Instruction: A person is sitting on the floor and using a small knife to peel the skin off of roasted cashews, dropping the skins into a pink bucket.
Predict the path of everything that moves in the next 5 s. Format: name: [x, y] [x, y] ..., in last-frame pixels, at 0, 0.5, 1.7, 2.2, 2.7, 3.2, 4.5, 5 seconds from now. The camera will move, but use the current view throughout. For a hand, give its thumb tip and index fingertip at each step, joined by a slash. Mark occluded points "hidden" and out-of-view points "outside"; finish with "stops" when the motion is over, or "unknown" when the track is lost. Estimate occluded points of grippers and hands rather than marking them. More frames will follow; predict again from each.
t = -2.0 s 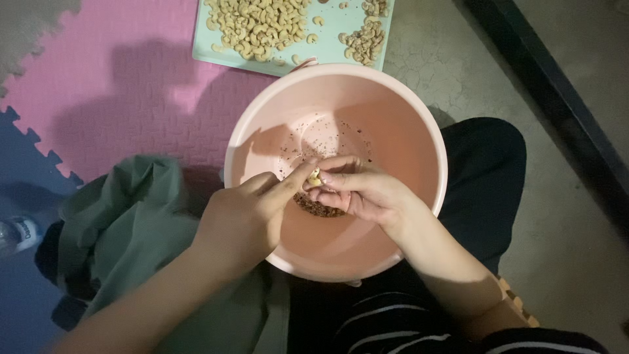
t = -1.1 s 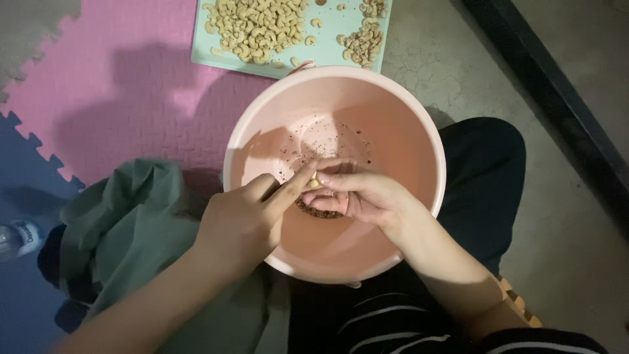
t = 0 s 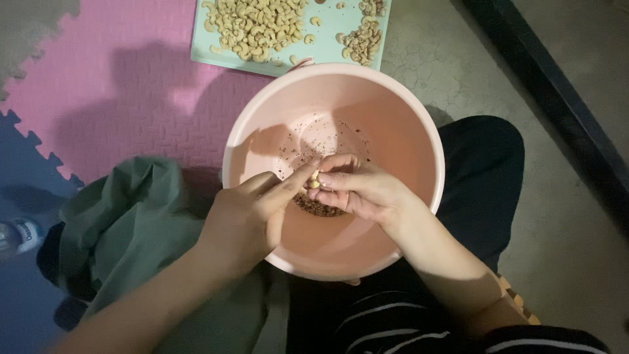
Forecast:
small knife: [301, 189] [298, 195] hidden [298, 193] [284, 186] [297, 188] stops
left hand: [277, 205]/[315, 163] [279, 206]/[314, 168] [253, 213]/[313, 170] [284, 200]/[315, 169] [273, 197]/[291, 168] [285, 202]/[304, 164] [273, 200]/[303, 170] [256, 213]/[309, 171]
right hand: [323, 182]/[315, 173] [322, 187]/[313, 169] [321, 186]/[313, 171] [320, 190]/[305, 176] [323, 183]/[311, 164] [323, 182]/[309, 160] [329, 184]/[310, 163] [329, 184]/[312, 164]

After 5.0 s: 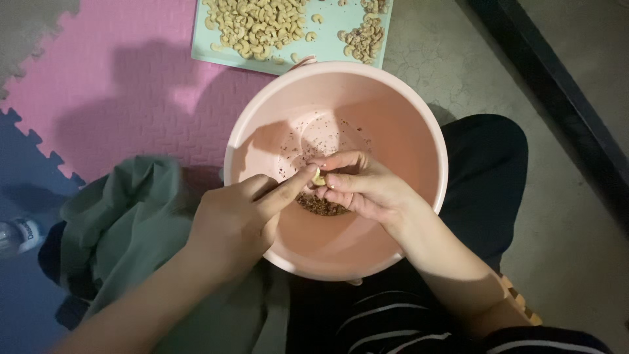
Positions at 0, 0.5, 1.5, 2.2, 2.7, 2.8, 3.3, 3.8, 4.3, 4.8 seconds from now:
small knife: [301, 190] [304, 190] [288, 187] [291, 189] [294, 191] [294, 190] [285, 192] [286, 192] [279, 181] [288, 195]
left hand: [257, 212]/[310, 170] [265, 207]/[311, 171] [262, 205]/[298, 162] [266, 207]/[304, 169] [270, 207]/[305, 169] [265, 208]/[303, 171] [281, 198]/[303, 171] [275, 202]/[304, 171] [272, 194]/[286, 168] [284, 203]/[287, 175]
right hand: [331, 183]/[313, 163] [330, 187]/[314, 166] [325, 179]/[306, 162] [327, 178]/[318, 169] [326, 182]/[316, 174] [325, 182]/[316, 176] [323, 188]/[313, 173] [324, 187]/[316, 173] [324, 184]/[311, 165] [323, 188]/[307, 165]

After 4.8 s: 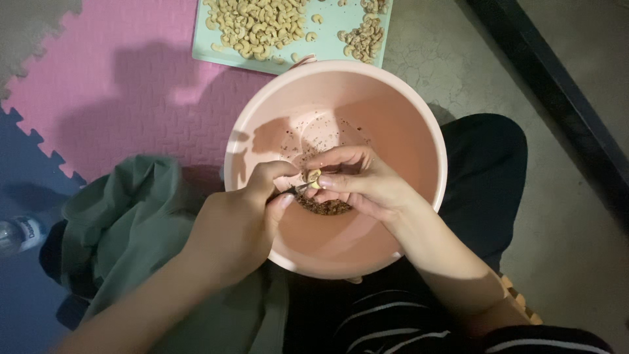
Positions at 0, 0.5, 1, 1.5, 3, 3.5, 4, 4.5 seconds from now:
small knife: [288, 193] [306, 191] [305, 197] hidden [296, 202] [282, 184] [281, 208] [292, 210]
cashew: [313, 178] [322, 183] [323, 185] [325, 192] [316, 197] [315, 187] [341, 182] outside
left hand: [285, 201]/[288, 173] [270, 212]/[312, 177] [284, 210]/[316, 175] [261, 219]/[318, 180] [287, 215]/[315, 181] [276, 191]/[300, 169] [296, 208]/[271, 223] [292, 223]/[285, 215]
right hand: [324, 185]/[307, 163] [330, 183]/[322, 172] [331, 186]/[322, 174] [328, 188]/[321, 179] [321, 193]/[318, 186] [322, 188]/[310, 177] [346, 181]/[344, 175] outside

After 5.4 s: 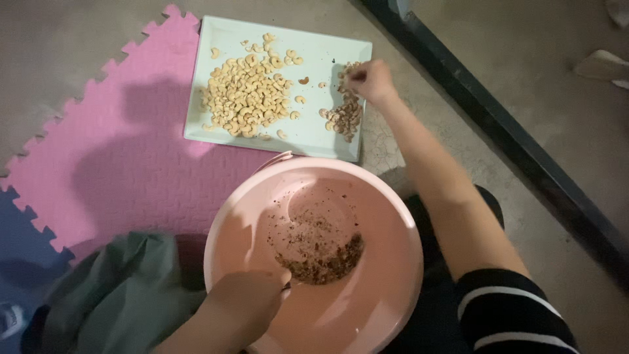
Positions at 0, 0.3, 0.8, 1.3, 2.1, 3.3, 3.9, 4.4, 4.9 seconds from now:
small knife: [286, 286] [289, 265] [274, 307] hidden hidden [283, 287] [262, 293] stops
cashew: [348, 79] [347, 125] [310, 285] [303, 293] [301, 286] [299, 281] stops
left hand: [285, 294]/[278, 295] [284, 276]/[300, 252] [275, 321]/[296, 264] [252, 320]/[296, 278] [252, 317]/[298, 272] [253, 309]/[288, 259] [263, 292]/[297, 266] [252, 314]/[297, 263] [264, 284]/[300, 266]
right hand: [351, 82]/[349, 81] [356, 127]/[345, 114] [321, 289]/[303, 268] [313, 291]/[303, 277] [312, 286]/[301, 270] [308, 283]/[295, 267] [308, 279]/[304, 268] stops

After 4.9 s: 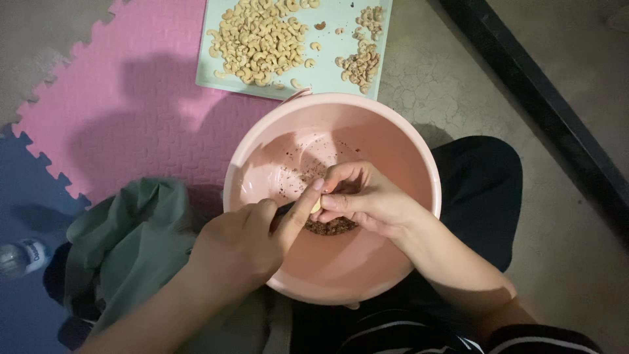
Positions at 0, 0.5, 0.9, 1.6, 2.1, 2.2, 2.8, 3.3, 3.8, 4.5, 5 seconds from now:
small knife: [283, 211] [284, 209] [285, 213] [293, 243] [266, 245] [258, 225] [299, 213] [265, 216] [268, 219] [299, 244] [292, 243]
left hand: [282, 206]/[319, 187] [278, 222]/[294, 178] [281, 226]/[296, 199] [272, 248]/[299, 228] [270, 253]/[283, 219] [248, 239]/[264, 211] [270, 234]/[296, 198] [264, 221]/[299, 194] [265, 226]/[280, 211] [282, 259]/[292, 251] [290, 258]/[286, 245]
right hand: [326, 205]/[324, 193] [322, 214]/[315, 199] [315, 201]/[310, 182] [320, 177]/[320, 179] [308, 183]/[306, 183] [294, 211]/[290, 197] [313, 219]/[310, 198] [312, 220]/[311, 203] [312, 206]/[316, 194] [297, 14]/[290, 4] [376, 51]/[374, 46]

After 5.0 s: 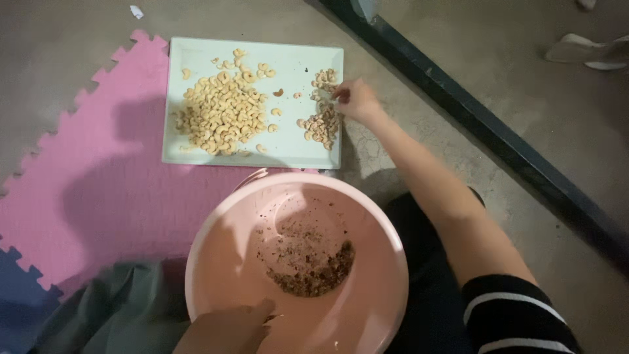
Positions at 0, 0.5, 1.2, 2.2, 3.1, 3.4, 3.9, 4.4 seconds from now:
small knife: [269, 318] [270, 316] [223, 352] hidden [254, 302] [249, 310] [220, 320] [230, 315]
cashew: hidden [314, 93] [264, 297] [263, 283] [265, 287] [265, 289] [261, 292] [256, 292]
left hand: [268, 337]/[264, 320] [274, 326]/[271, 313] outside/[231, 312] [224, 316]/[252, 268] [232, 326]/[254, 271] [229, 323]/[248, 285] [215, 325]/[254, 279] [220, 323]/[254, 272]
right hand: [335, 107]/[332, 102] [313, 95]/[322, 91] [270, 293]/[261, 282] [270, 283]/[272, 275] [276, 293]/[264, 275] [274, 298]/[260, 280] [271, 301]/[262, 284] [267, 299]/[254, 277]

